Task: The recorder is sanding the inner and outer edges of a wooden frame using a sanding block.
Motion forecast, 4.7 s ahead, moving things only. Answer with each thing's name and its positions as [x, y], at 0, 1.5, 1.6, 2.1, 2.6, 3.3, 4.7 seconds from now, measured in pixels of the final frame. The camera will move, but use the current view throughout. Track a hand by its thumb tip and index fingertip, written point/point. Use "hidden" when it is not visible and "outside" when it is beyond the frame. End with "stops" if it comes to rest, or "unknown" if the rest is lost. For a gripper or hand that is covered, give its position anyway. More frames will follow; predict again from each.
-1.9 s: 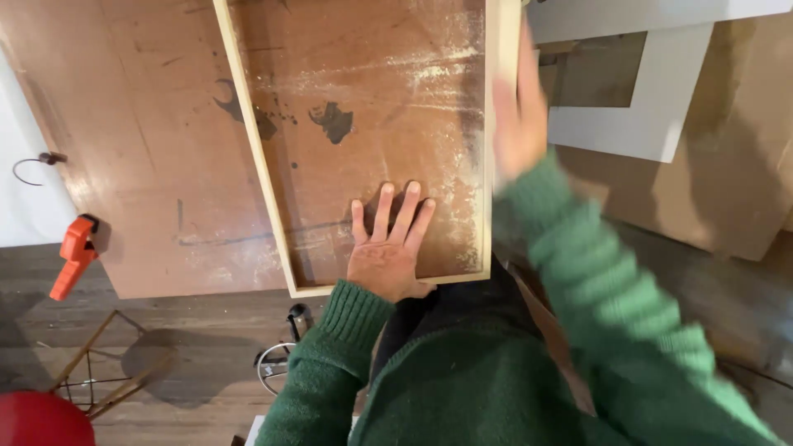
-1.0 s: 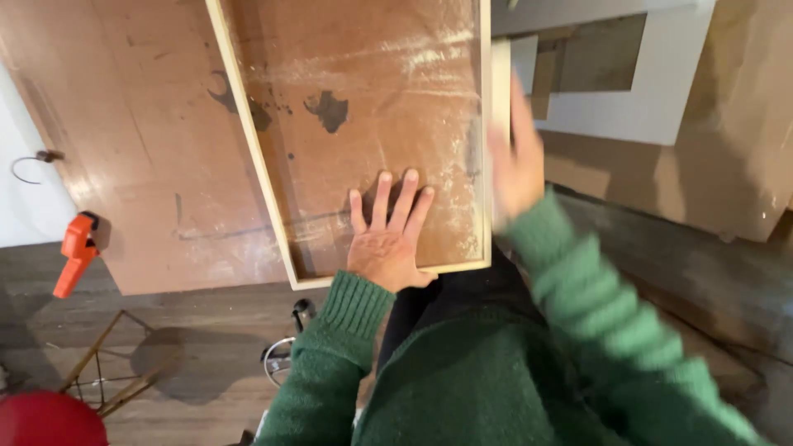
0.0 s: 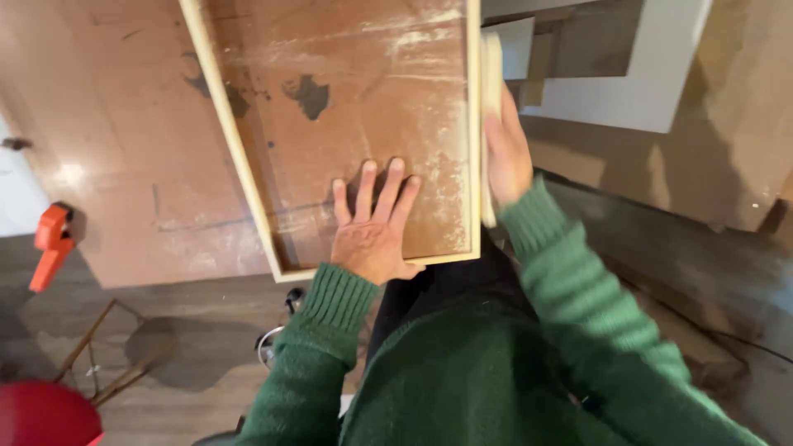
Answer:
light wooden frame: [351, 105] [345, 108] [345, 104] [349, 99] [355, 128] [350, 171] [328, 176]
pale wooden sanding block: [491, 124] [486, 5] [490, 24] hidden hidden [543, 393] [493, 269]
left hand: [418, 279]/[411, 186] [426, 273]/[418, 184] [425, 272]/[417, 181] [422, 273]/[418, 179] [417, 285]/[414, 190] [250, 221]/[257, 211] [412, 284]/[412, 223]
right hand: [488, 128]/[486, 92] outside [490, 14]/outside [477, 94]/[493, 61] [463, 83]/[478, 84] [544, 385]/[574, 361] [499, 260]/[507, 222]

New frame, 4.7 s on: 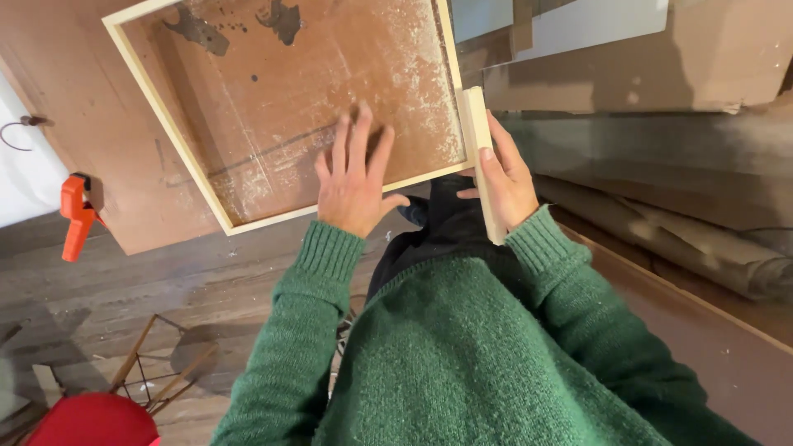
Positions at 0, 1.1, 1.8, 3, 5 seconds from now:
light wooden frame: [294, 93] [305, 80] [303, 79] [310, 82] [317, 110]
pale wooden sanding block: [483, 165] outside [485, 127] outside hidden
left hand: [405, 200]/[390, 129] [409, 189]/[393, 95] [410, 188]/[395, 94] [408, 190]/[398, 97] [405, 204]/[397, 111]
right hand: [487, 150]/[489, 114] outside [484, 102]/[485, 55] outside unknown

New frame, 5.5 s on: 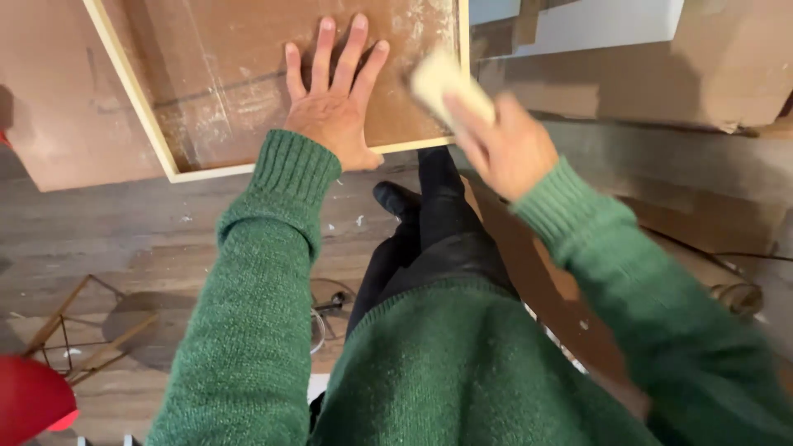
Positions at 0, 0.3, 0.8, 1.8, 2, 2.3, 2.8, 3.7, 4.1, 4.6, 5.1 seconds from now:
light wooden frame: [287, 37] [285, 38] [294, 36] [279, 17] [274, 15] [274, 15] [273, 17] [272, 13] [276, 12] [274, 5] outside
pale wooden sanding block: [461, 102] [450, 118] [483, 68] [468, 61] [483, 102] [479, 112] [447, 104] [451, 77] [454, 137] [473, 60] [480, 109]
left hand: [371, 164]/[379, 43] [371, 163]/[377, 42] [374, 158]/[380, 42] [372, 154]/[379, 37] [369, 154]/[377, 36] [368, 152]/[376, 37] [367, 151]/[375, 34] [368, 152]/[376, 33] [368, 153]/[378, 34] [372, 147]/[379, 25] [373, 143]/[379, 24]
right hand: [472, 123]/[462, 83] [470, 144]/[452, 109] [480, 127]/[466, 92] [477, 127]/[458, 88] [486, 136]/[462, 102] [483, 140]/[460, 108] [469, 135]/[449, 100] [466, 132]/[450, 92] [470, 148]/[450, 109] [475, 128]/[460, 85] [486, 139]/[468, 103]

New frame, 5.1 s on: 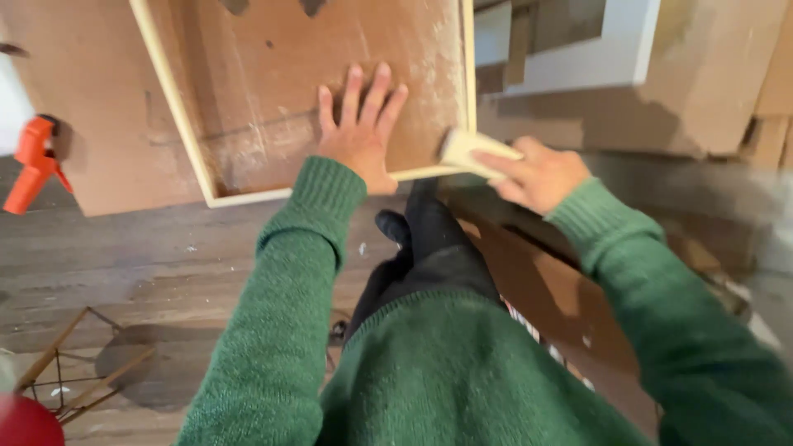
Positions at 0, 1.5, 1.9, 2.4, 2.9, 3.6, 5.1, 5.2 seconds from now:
light wooden frame: [312, 68] [321, 56] [322, 53] [324, 71] [316, 69] [326, 74] [333, 79] [329, 81]
pale wooden sanding block: [486, 156] [498, 143] [495, 61] outside outside outside outside outside
left hand: [390, 185]/[400, 87] [405, 177]/[405, 81] [404, 179]/[409, 83] [410, 165]/[394, 72] outside outside outside outside
right hand: [492, 181]/[476, 151] [498, 98]/[494, 62] [491, 66]/[505, 19] outside outside outside outside outside

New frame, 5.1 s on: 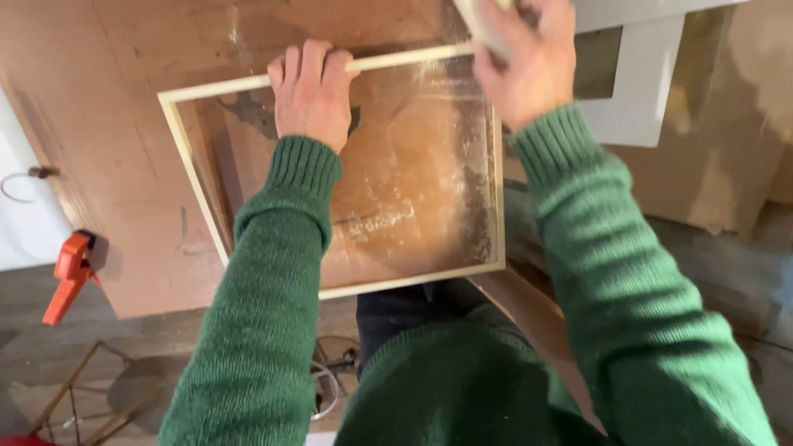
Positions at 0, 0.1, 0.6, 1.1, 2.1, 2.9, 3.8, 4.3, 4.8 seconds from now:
pale wooden sanding block: [493, 22] [463, 22] [456, 51] [491, 10] [463, 31] [485, 45] outside [468, 32] outside
right hand: [478, 61]/[473, 14] [467, 56]/[462, 10] [466, 88]/[459, 39] [479, 59]/[478, 8] [472, 74]/[468, 23] [477, 78]/[476, 27] [465, 51]/outside [469, 76]/[470, 22] [477, 33]/outside

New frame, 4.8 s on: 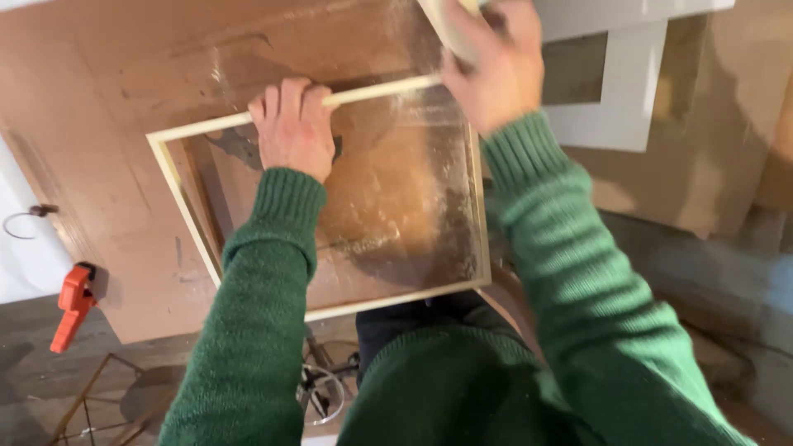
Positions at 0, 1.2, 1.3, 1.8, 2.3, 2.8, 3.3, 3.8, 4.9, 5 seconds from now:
pale wooden sanding block: [456, 25] [419, 54] [432, 84] [462, 53] [415, 51] [424, 76] [442, 22] [420, 83] [485, 129] [469, 65]
right hand: [446, 74]/[442, 26] [433, 99]/[429, 52] [442, 118]/[435, 72] [453, 105]/[447, 58] [429, 104]/[422, 55] [437, 108]/[421, 63] [439, 86]/[436, 37] [439, 114]/[426, 67] [471, 164]/[485, 128] [462, 105]/[478, 60]

